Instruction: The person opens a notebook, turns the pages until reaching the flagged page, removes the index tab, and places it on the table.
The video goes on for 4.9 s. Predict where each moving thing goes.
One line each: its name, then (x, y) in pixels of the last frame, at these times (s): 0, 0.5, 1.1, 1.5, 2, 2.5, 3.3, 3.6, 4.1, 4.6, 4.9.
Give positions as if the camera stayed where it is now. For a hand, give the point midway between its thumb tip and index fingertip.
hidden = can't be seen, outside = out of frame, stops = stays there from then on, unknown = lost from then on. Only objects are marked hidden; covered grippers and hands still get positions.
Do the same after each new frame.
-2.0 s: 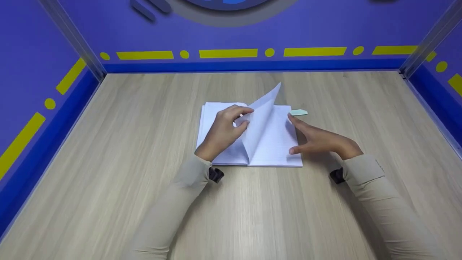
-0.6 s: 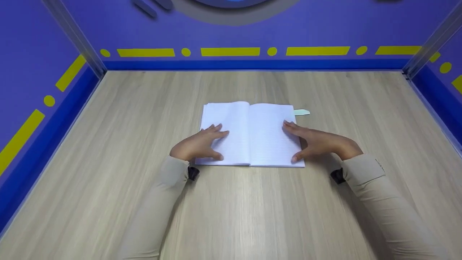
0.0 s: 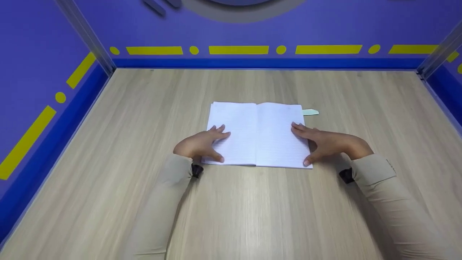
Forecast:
left hand: (229, 149) (229, 149) (229, 149) (229, 149) (235, 149) (262, 145) (292, 153) (293, 154) (293, 153) (288, 144) (284, 134)

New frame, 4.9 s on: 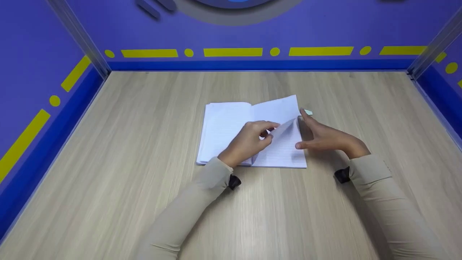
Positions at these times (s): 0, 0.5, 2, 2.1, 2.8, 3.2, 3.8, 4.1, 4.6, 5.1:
light green index tab: (307, 112) (307, 112) (307, 112) (307, 112) (307, 112) (307, 112) (307, 112) (307, 112) (295, 112) (292, 112)
left hand: (278, 134) (262, 120) (240, 128) (239, 132) (227, 147) unknown
right hand: (300, 130) (298, 134) (294, 141) unknown

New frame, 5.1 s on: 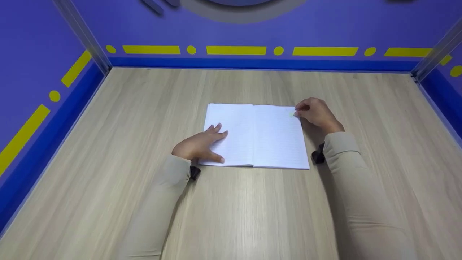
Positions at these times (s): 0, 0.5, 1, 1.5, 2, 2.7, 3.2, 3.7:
light green index tab: (297, 113) (297, 113) (298, 113) (300, 115) (304, 118) (317, 122) (320, 124) hidden
right hand: (299, 114) (299, 116) (300, 117) (301, 114) (305, 117) (318, 123) (320, 125) unknown

